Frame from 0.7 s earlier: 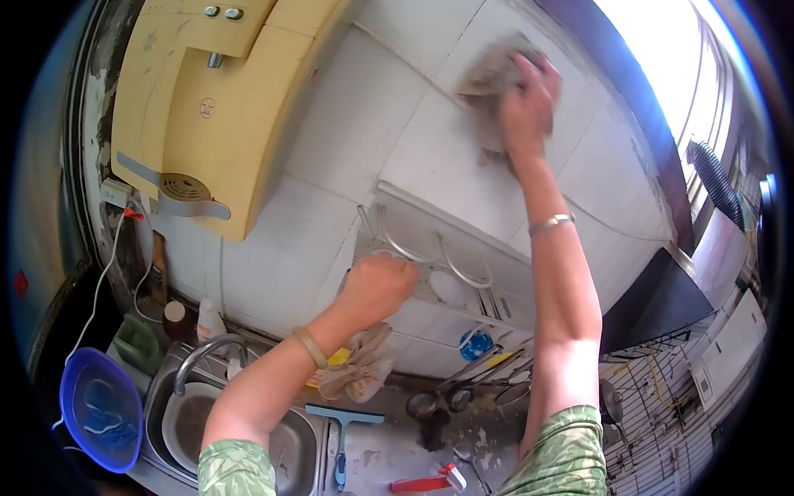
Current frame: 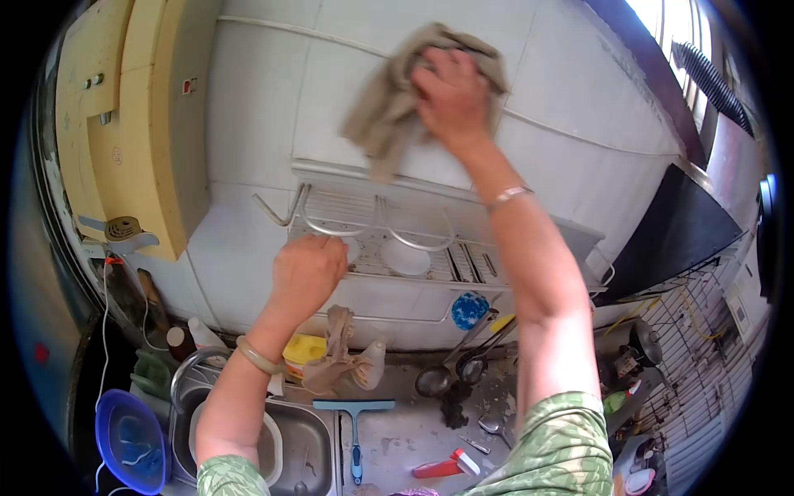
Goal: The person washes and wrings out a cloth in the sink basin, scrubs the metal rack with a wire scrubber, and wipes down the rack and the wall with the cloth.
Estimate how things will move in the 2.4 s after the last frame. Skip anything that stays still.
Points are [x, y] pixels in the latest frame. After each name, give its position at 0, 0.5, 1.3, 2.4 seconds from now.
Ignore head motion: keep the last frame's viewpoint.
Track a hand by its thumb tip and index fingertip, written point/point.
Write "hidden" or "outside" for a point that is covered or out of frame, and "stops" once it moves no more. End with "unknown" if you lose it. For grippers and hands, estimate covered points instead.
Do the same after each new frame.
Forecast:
beige cleaning cloth: [409, 97] [615, 194] [633, 187] [324, 40]
right hand: [428, 91]/[421, 78] [639, 184]/[642, 178] [653, 161]/[660, 159] [305, 8]/outside

